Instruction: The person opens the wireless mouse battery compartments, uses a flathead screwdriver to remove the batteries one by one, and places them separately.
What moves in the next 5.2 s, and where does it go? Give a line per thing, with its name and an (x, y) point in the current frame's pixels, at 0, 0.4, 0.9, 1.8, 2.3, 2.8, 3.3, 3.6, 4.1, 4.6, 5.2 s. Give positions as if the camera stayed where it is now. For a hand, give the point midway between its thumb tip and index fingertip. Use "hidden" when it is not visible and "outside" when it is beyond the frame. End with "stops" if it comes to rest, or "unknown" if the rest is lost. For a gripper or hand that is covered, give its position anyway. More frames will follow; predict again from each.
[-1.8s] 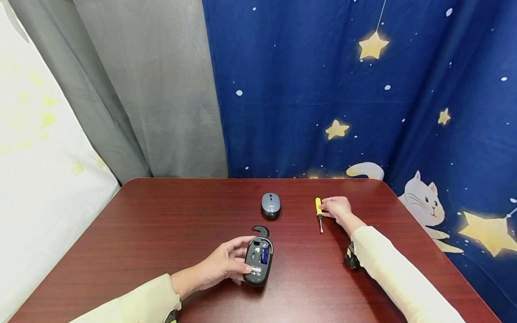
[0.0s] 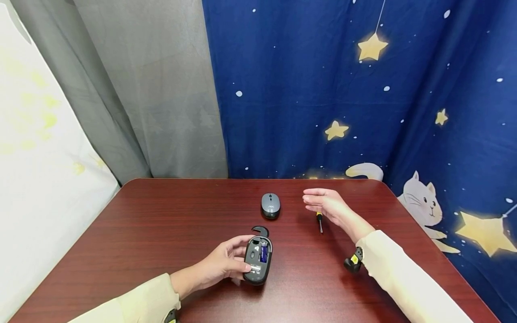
blue AA battery: (264, 253) (264, 252) (264, 253) (264, 256) (265, 257) (265, 256) (265, 244) (272, 230) (286, 219) (290, 219) (290, 228)
right hand: (301, 196) (282, 206) (262, 232) (259, 249) (259, 252) (260, 251) (262, 238) (268, 226) (279, 211) (286, 214) (286, 224)

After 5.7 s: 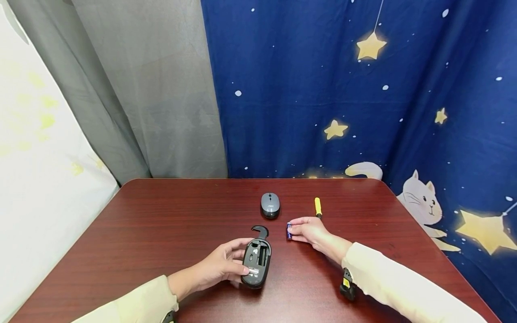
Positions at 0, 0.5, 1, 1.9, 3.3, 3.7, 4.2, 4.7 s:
black wireless mouse: (256, 264) (254, 261) (249, 252) (238, 232) (234, 236) stops
left hand: (248, 257) (246, 254) (241, 247) (231, 232) (228, 238) stops

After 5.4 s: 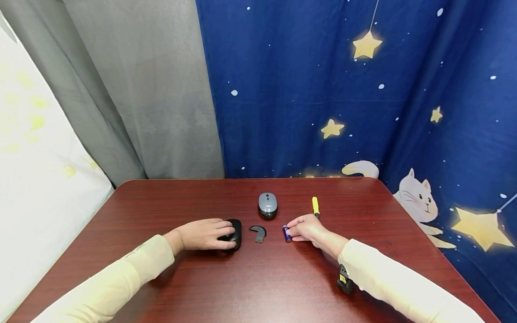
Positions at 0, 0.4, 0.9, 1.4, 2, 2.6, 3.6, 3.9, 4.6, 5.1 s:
left hand: (225, 247) (225, 245) (221, 237) (228, 214) (246, 206) (254, 208) (259, 207) stops

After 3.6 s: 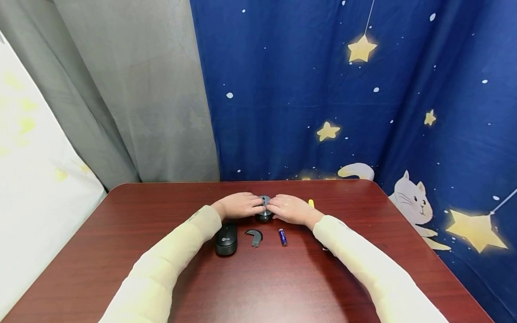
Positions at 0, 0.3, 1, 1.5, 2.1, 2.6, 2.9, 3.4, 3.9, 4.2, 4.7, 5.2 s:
gray-topped wireless mouse: (265, 209) (265, 209) (264, 209) (265, 206) (264, 200) (264, 196) (263, 202) (265, 204) (265, 212) (264, 217) (264, 226) (261, 233)
curved black battery cover: hidden hidden hidden hidden hidden hidden hidden (266, 196) (267, 200) (266, 204) (267, 213) (264, 220)
left hand: (256, 210) (256, 210) (255, 210) (255, 207) (255, 200) (253, 195) (252, 198) (254, 198) (254, 201) (253, 205) (253, 213) (253, 227)
right hand: (265, 213) (265, 213) (264, 212) (266, 208) (267, 201) (267, 197) (266, 198) (269, 196) (269, 200) (268, 205) (268, 214) (267, 221)

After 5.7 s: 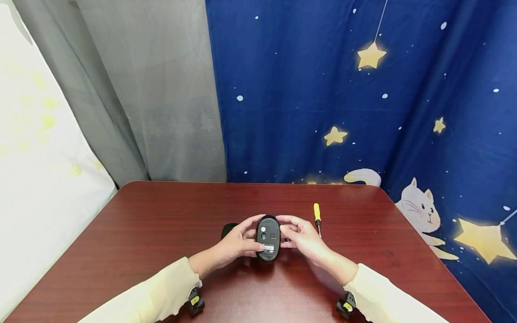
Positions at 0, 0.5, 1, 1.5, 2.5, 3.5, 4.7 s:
gray-topped wireless mouse: (268, 238) (269, 240) (268, 241) (269, 241) (267, 247) (262, 247) (258, 245)
curved black battery cover: (271, 225) (271, 226) (272, 224) (273, 222) (273, 216) (285, 214) (298, 256)
left hand: (261, 232) (261, 234) (261, 237) (262, 236) (260, 240) (255, 241) (252, 239)
right hand: (274, 225) (267, 227) (266, 228) (267, 226) (270, 218) (284, 215) (294, 255)

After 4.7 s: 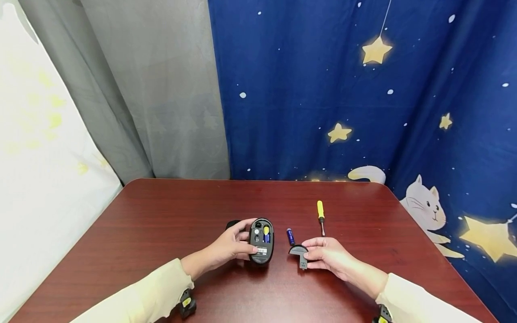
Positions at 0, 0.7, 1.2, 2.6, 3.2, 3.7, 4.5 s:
right hand: (297, 252) (299, 260) (298, 260) (301, 255) (314, 211) (316, 205) (317, 210)

